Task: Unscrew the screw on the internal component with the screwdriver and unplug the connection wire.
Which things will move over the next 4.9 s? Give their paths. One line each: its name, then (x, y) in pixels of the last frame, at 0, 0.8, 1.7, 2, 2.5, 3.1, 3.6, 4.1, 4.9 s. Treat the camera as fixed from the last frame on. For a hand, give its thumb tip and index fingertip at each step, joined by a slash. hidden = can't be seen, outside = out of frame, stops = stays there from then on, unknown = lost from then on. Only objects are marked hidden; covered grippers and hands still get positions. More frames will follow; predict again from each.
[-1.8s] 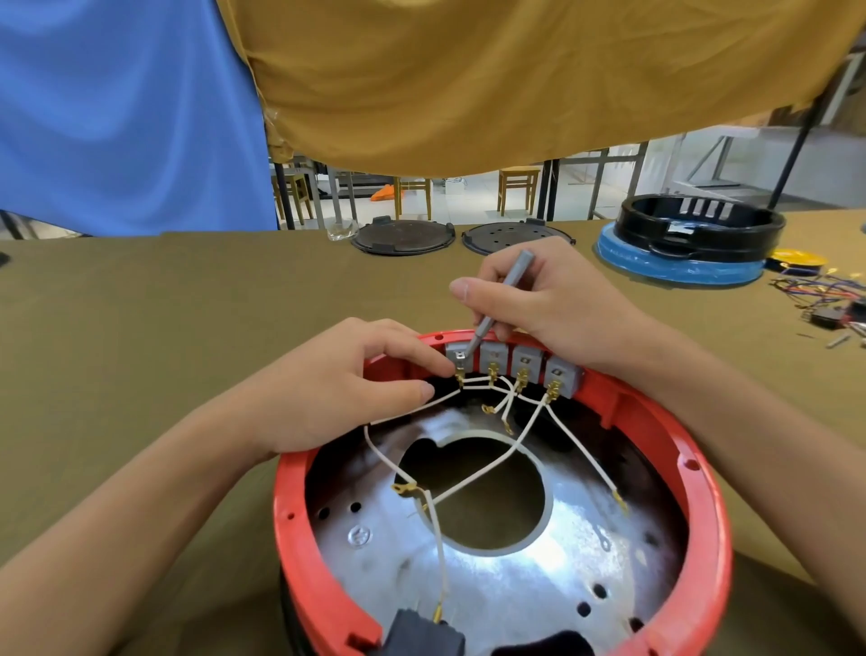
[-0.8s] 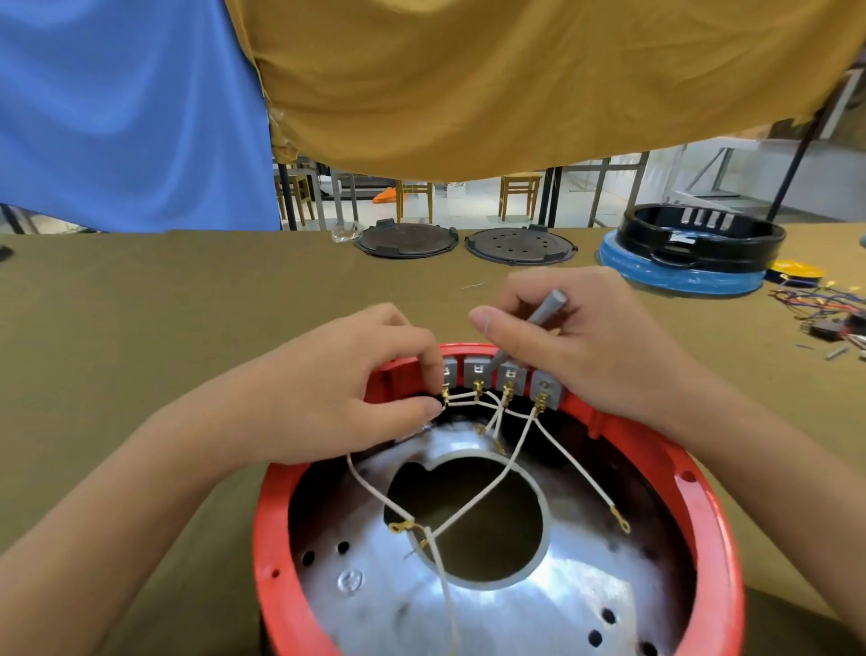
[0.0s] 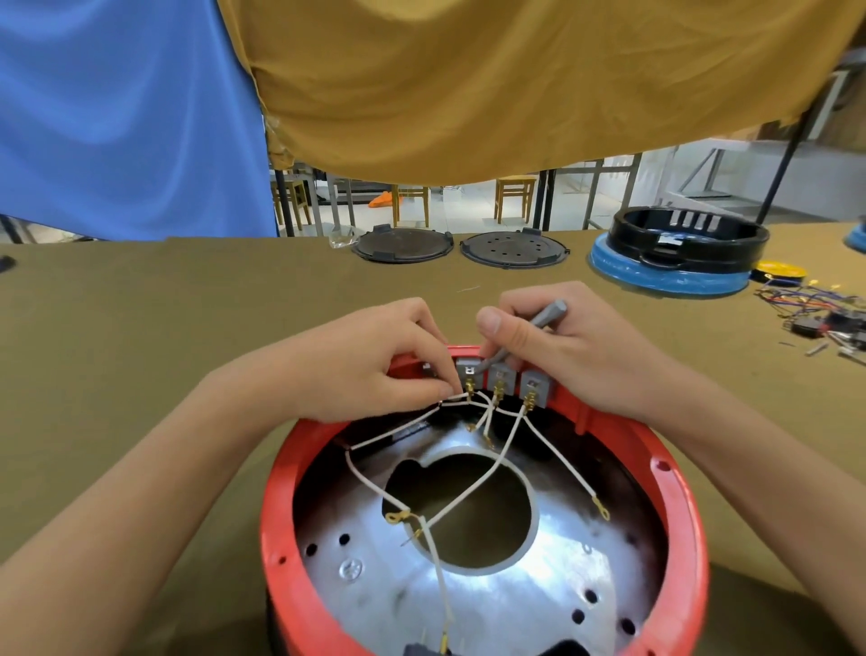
round red appliance housing with metal plate: (482, 521) (480, 521) (481, 523) (480, 524) (482, 527) (481, 525) (481, 525) (468, 528) (468, 531)
slim gray screwdriver: (522, 335) (510, 320) (512, 322) (516, 324) (532, 320) (539, 317) (593, 269) (643, 303) (594, 277)
short branched white wire with brass terminals: (486, 402) (486, 402) (486, 402) (486, 402) (484, 415) (479, 316) (527, 288) (622, 349) hidden
left hand: (460, 396)/(472, 400) (463, 401)/(470, 403) (464, 402)/(470, 404) (464, 403)/(469, 404) (467, 400)/(467, 400) (444, 321)/(451, 321) (435, 353)/(454, 332) (428, 352)/(443, 353) (430, 361)/(457, 350)
right hand: (478, 309)/(501, 357) (477, 297)/(494, 339) (474, 288)/(484, 345) (476, 284)/(483, 347) (505, 251)/(499, 332) (456, 326)/(453, 314) (520, 263)/(513, 274) (604, 329)/(610, 339) (604, 208)/(561, 279)

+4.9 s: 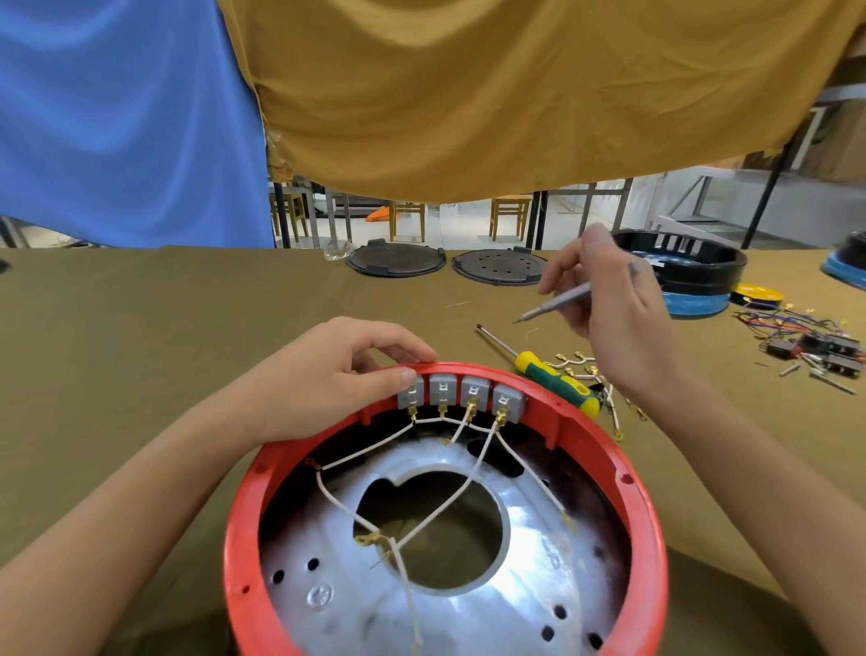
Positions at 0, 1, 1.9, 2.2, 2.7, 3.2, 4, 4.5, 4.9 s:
round red appliance housing with metal plate: (444, 537) (455, 538) (454, 538) (462, 546) stops
slim gray screwdriver: (571, 295) (501, 356) (505, 353) (505, 364) (487, 349) stops
left hand: (414, 372)/(441, 362) (415, 387)/(444, 367) (437, 399)/(446, 399) (429, 397)/(444, 399) (434, 405)/(453, 406) stops
right hand: (580, 231)/(541, 296) (454, 336)/(489, 368) (460, 328)/(507, 360) (452, 353)/(497, 375) (445, 319)/(487, 357) (460, 309)/(478, 356) (450, 320)/(495, 356) (456, 313)/(495, 354) (454, 313)/(486, 359)

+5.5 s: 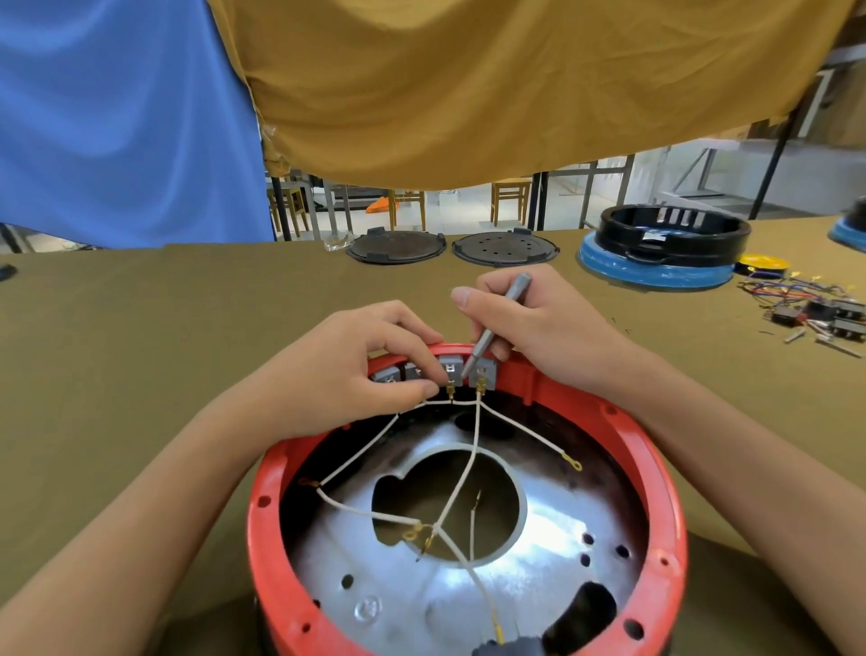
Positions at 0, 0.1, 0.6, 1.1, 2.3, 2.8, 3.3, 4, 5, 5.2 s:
round red appliance housing with metal plate: (465, 514) (466, 516) (465, 517) (465, 515) (452, 510) (478, 508) (486, 514) (483, 518) stops
slim gray screwdriver: (495, 325) (497, 324) (495, 330) (499, 321) (569, 284) (618, 297) (581, 274) (549, 331) (534, 330) (533, 335)
short white wire with brass terminals: (472, 530) (472, 530) (472, 530) (465, 469) (542, 298) hidden hidden hidden hidden hidden
left hand: (441, 387)/(453, 383) (439, 389)/(447, 385) (456, 512)/(480, 510) (425, 452)/(417, 457) (435, 344)/(455, 329) (440, 348)/(463, 349) (421, 370)/(461, 349) (464, 379)/(486, 379) (469, 410)/(497, 404) (469, 413)/(511, 397)
right hand: (456, 287)/(482, 338) (458, 283)/(481, 336) (456, 292)/(486, 339) (454, 295)/(485, 343) (537, 295)/(544, 309) (603, 307)/(619, 329) (582, 202)/(560, 276) (490, 313)/(552, 341) (494, 291)/(543, 335) (489, 299)/(552, 334)

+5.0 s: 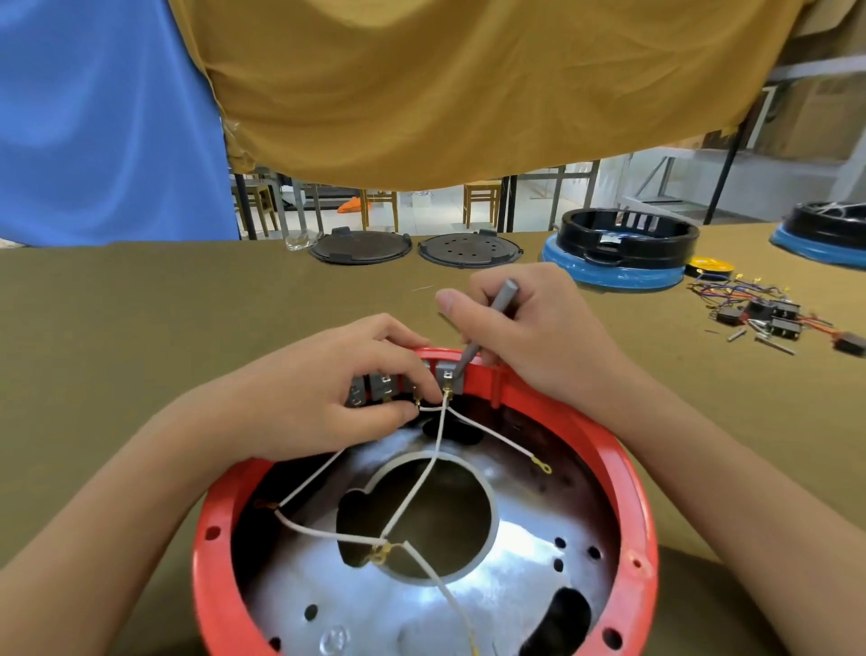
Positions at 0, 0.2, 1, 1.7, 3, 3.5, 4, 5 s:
round red appliance housing with metal plate: (425, 526) (429, 526) (424, 527) (428, 520) (427, 521) (449, 506) (454, 529) (463, 518)
slim gray screwdriver: (483, 330) (481, 335) (487, 324) (481, 297) hidden (519, 255) (454, 324) (463, 339)
long white wire with brass terminals: (422, 479) (422, 479) (399, 525) (507, 372) hidden hidden hidden hidden
left hand: (419, 412)/(446, 405) (418, 415)/(460, 398) (441, 457)/(460, 461) (421, 360)/(424, 365) (376, 376)/(394, 354) (369, 393)/(392, 358) (382, 383)/(397, 349) (384, 370)/(397, 347)
right hand: (442, 291)/(493, 335) (437, 299)/(500, 334) (450, 288)/(480, 333) (480, 253)/(448, 302) (549, 304)/(550, 311) (508, 246)/(495, 260) (441, 305)/(441, 326) (443, 339)/(442, 348)

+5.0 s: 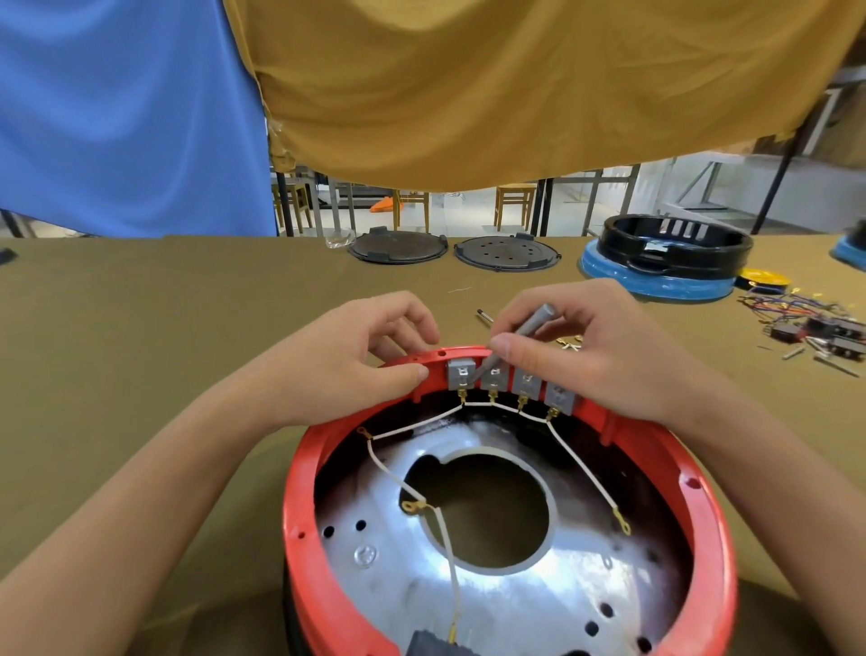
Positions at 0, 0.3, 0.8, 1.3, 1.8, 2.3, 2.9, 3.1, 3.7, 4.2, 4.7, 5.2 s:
round red appliance housing with metal plate: (506, 522) (506, 523) (505, 523) (503, 522) (501, 522) (493, 520) (498, 521) (499, 521) (494, 518) (472, 471) stops
slim gray screwdriver: (511, 344) (512, 348) (511, 351) (504, 336) (502, 335) (502, 337) (506, 342) (505, 339) (504, 339) (492, 305) stops
left hand: (429, 370)/(443, 348) (447, 410)/(460, 409) (453, 418)/(467, 416) (453, 421)/(467, 415) (452, 420)/(467, 416) (453, 422)/(464, 417) (451, 422)/(463, 418) (452, 422)/(463, 417) (454, 420)/(463, 415) (448, 388)/(453, 385) (452, 381)/(451, 381) (456, 388)/(455, 384)
right hand: (491, 342)/(489, 351) (491, 349)/(489, 357) (483, 364)/(482, 364) (481, 325)/(487, 348) (481, 319)/(480, 339) (488, 315)/(485, 342) (487, 348)/(485, 354) (488, 333)/(485, 346) (487, 328)/(486, 341) (468, 297)/(475, 319) (463, 283)/(472, 317) (470, 280)/(471, 311)

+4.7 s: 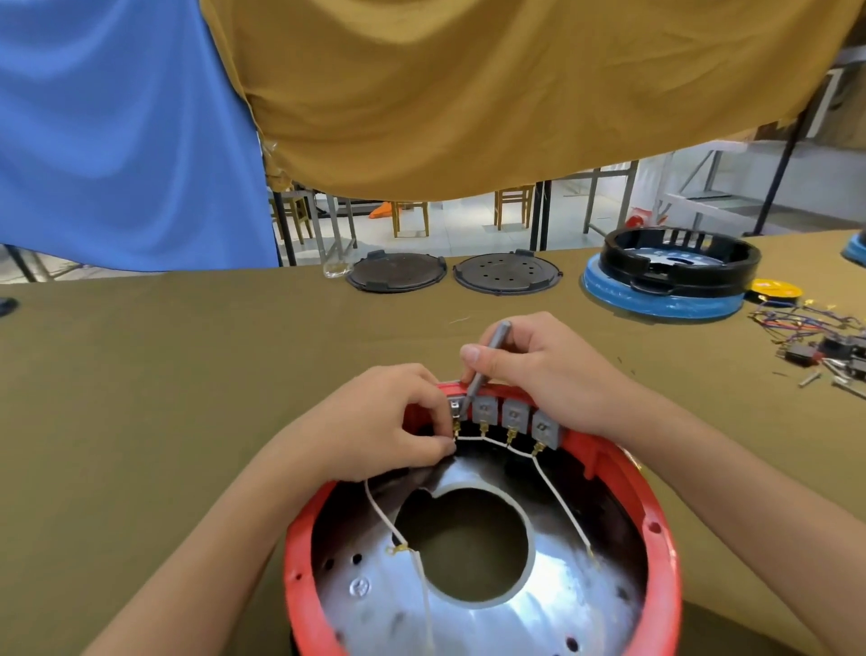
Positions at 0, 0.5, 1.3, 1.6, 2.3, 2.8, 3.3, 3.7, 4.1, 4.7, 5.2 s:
slim gray screwdriver: (484, 368) (489, 368) (485, 386) (494, 375) (515, 381) (514, 381) (510, 384) (511, 377) stops
left hand: (455, 445)/(453, 448) (459, 453)/(457, 453) (458, 459)/(457, 459) (456, 453)/(448, 454) (463, 456)/(483, 443) (462, 457)/(482, 447) stops
right hand: (460, 345)/(472, 377) (466, 345)/(470, 374) (455, 363)/(467, 394) (464, 353)/(479, 383) (487, 384)/(490, 392) (481, 382)/(493, 393) (478, 390)/(487, 397) (477, 370)/(494, 392) (481, 363)/(493, 387) (480, 349)/(489, 382) (480, 354)/(482, 390)

